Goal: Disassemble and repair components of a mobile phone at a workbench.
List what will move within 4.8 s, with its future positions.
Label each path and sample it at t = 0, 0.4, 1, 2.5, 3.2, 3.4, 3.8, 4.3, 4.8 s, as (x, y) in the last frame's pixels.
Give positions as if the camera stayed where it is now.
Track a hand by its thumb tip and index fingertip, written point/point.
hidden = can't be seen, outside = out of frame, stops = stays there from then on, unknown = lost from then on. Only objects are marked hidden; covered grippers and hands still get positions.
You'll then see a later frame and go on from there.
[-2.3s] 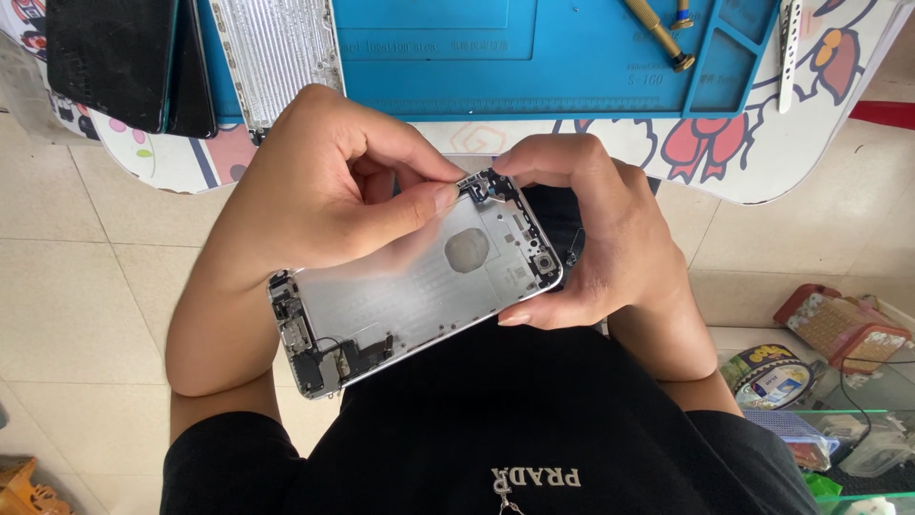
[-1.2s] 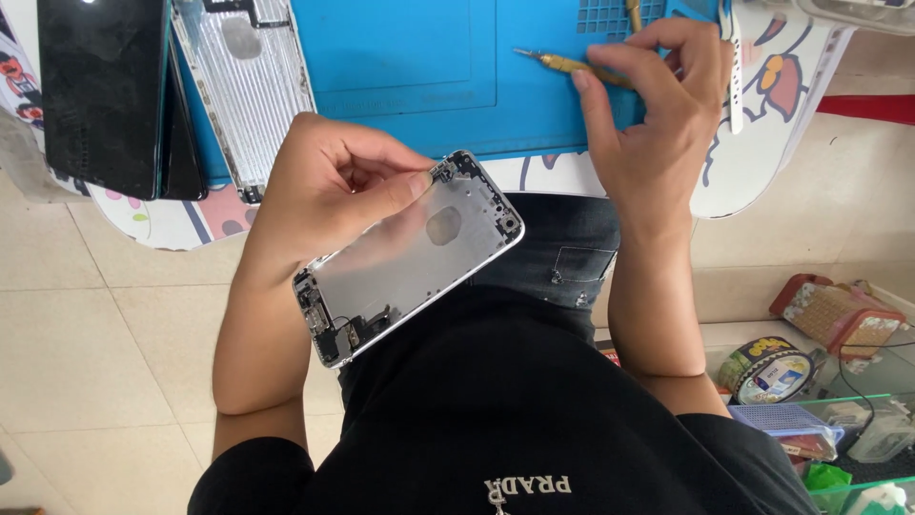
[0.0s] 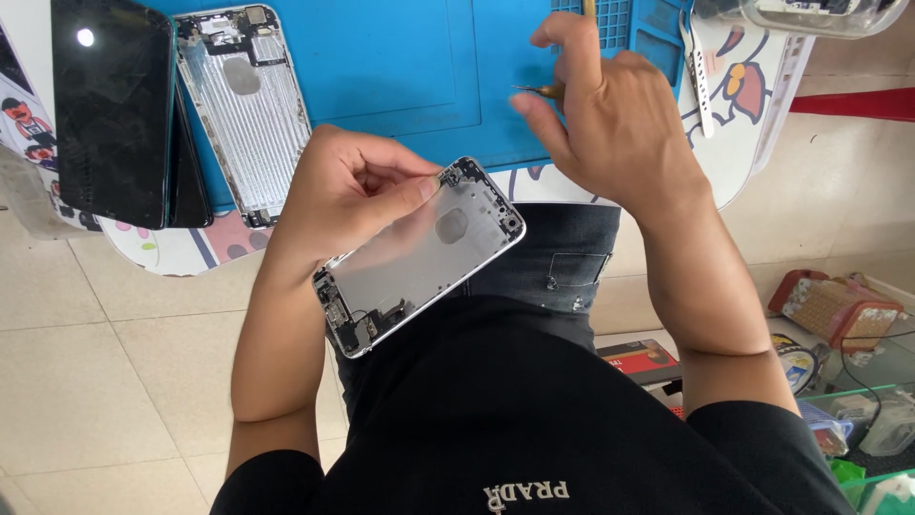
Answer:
gold screwdriver with black collar: (553, 92) (539, 85) (545, 90) hidden (564, 94) (573, 100) (584, 97) (585, 97) (575, 104)
right hand: (525, 93)/(552, 44) (521, 97)/(541, 40) (524, 95)/(552, 90) (538, 75)/(557, 82) (535, 85)/(543, 77) (537, 96)/(546, 72) (562, 89)/(571, 60) (545, 100)/(575, 81) (531, 97)/(556, 97)

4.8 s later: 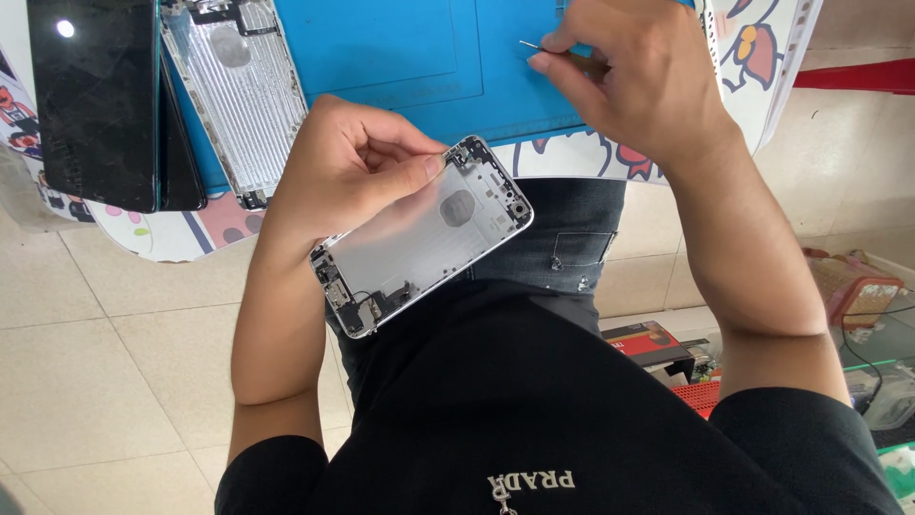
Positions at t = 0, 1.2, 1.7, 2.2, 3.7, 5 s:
gold screwdriver with black collar: (589, 64) (627, 72) (599, 59) (613, 89) (628, 76) (621, 71)
right hand: (541, 60)/(568, 59) (595, 52)/(594, 45) (554, 41)/(545, 20) (590, 106)/(612, 69) (624, 62)/(609, 58) (606, 64)/(597, 59)

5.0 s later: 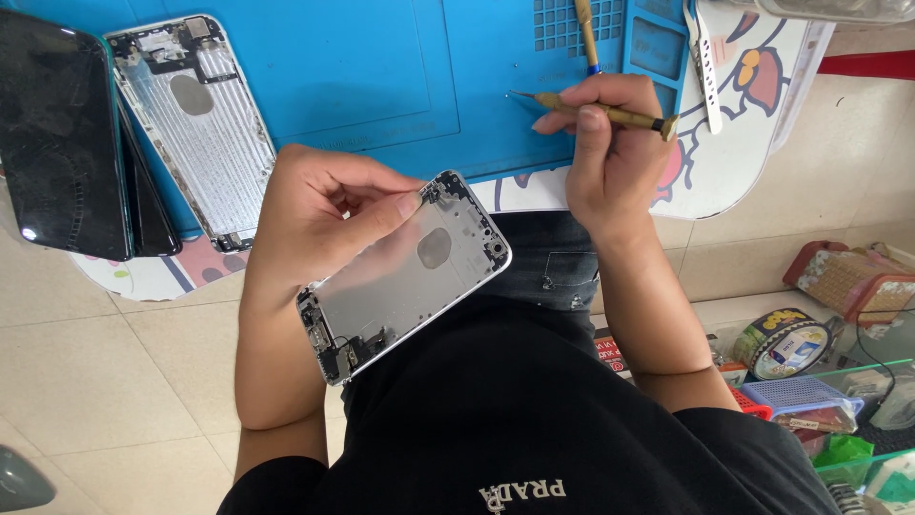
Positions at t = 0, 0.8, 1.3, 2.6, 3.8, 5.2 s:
gold screwdriver with black collar: (603, 112) (612, 101) (606, 112) (564, 130) (554, 135) (575, 138)
right hand: (587, 105)/(578, 97) (599, 87)/(587, 91) (594, 102)/(588, 96) (554, 123)/(542, 99) (548, 131)/(531, 100) (567, 140)/(562, 116)

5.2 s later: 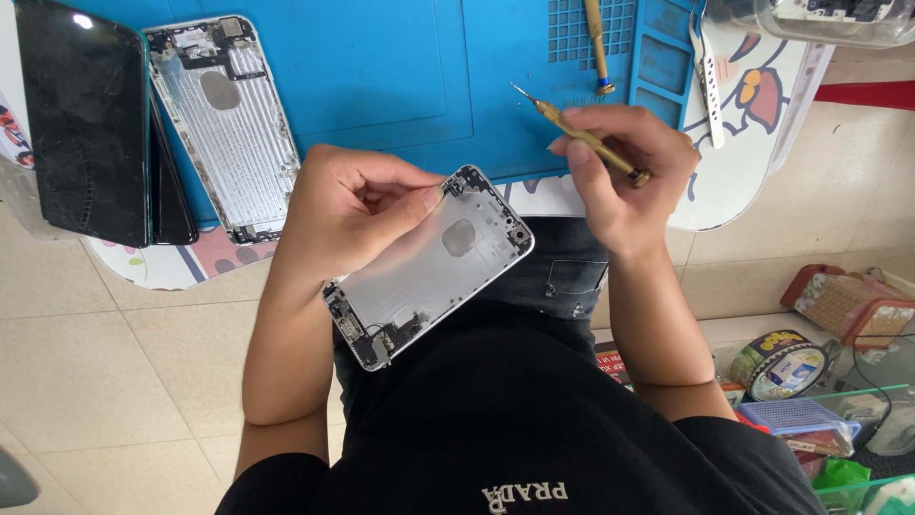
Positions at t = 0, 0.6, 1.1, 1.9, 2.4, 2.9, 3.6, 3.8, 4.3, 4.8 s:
silver phone back housing: (427, 269) (446, 235) (451, 230) (452, 229) (447, 246) (442, 260) stops
gold screwdriver with black collar: (588, 140) (561, 197) (552, 193) (547, 192) (579, 183) (582, 161) (576, 168) stops
left hand: (433, 195)/(439, 181) (439, 173)/(439, 155) (441, 175)/(444, 156) (444, 176)/(444, 158) (442, 189)/(444, 174) (447, 202)/(453, 190) stops
right hand: (580, 142)/(575, 119) (544, 189)/(541, 171) (533, 190)/(532, 174) (529, 189)/(528, 174) (557, 186)/(556, 168) (568, 187)/(563, 160) (551, 172)/(552, 164) (544, 173)/(546, 166) stops

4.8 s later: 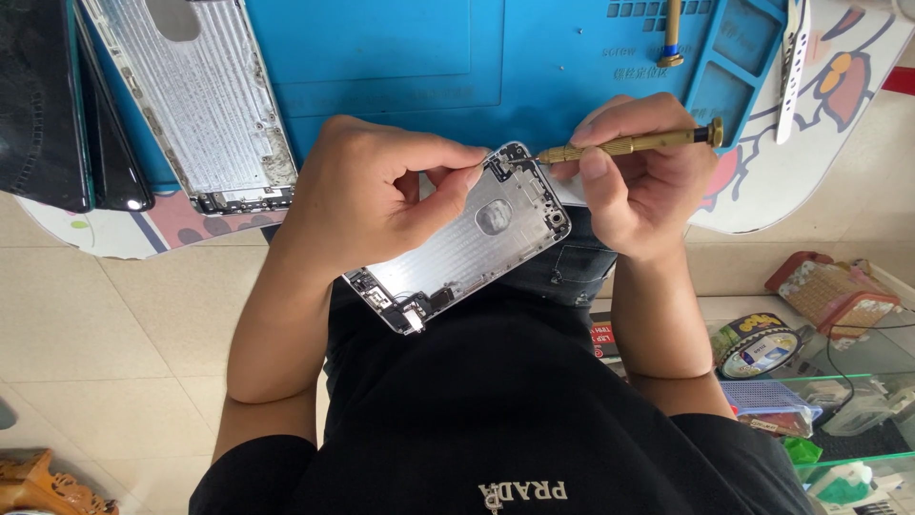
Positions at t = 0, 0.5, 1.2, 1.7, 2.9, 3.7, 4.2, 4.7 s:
silver phone back housing: (457, 239) (459, 238) (459, 244) (460, 245) (463, 168) stops
gold screwdriver with black collar: (625, 145) (625, 146) (622, 154) (643, 148) (642, 134) (624, 144) stops
left hand: (473, 172)/(479, 159) (471, 170)/(477, 157) (473, 172)/(479, 156) (475, 172)/(478, 159) (475, 104)/(468, 71) (521, 138)/(510, 120) (507, 126)/(507, 123) (502, 138)/(501, 124)
right hand: (591, 148)/(595, 137) (591, 147)/(596, 138) (587, 156)/(593, 141) (617, 150)/(620, 137) (616, 127)/(623, 109) (600, 138)/(607, 127) stops

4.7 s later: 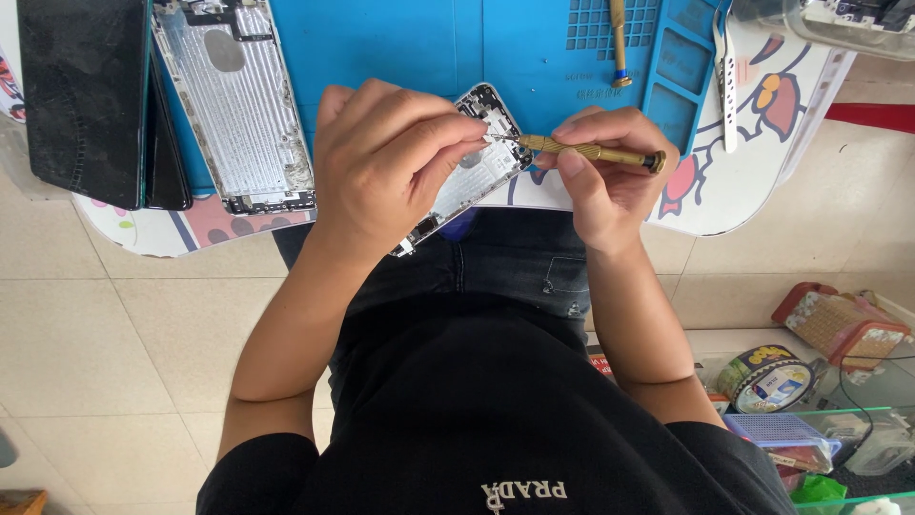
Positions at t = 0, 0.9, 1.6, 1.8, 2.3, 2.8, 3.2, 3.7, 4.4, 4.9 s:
left hand: (478, 144)/(475, 129) (482, 145)/(469, 132) (488, 161)/(471, 131) (482, 171)/(462, 133) (485, 156)/(469, 140) (478, 152)/(470, 143) (480, 167)/(463, 119) (471, 150)/(466, 140) (434, 132)/(430, 94) (442, 119)/(437, 103)

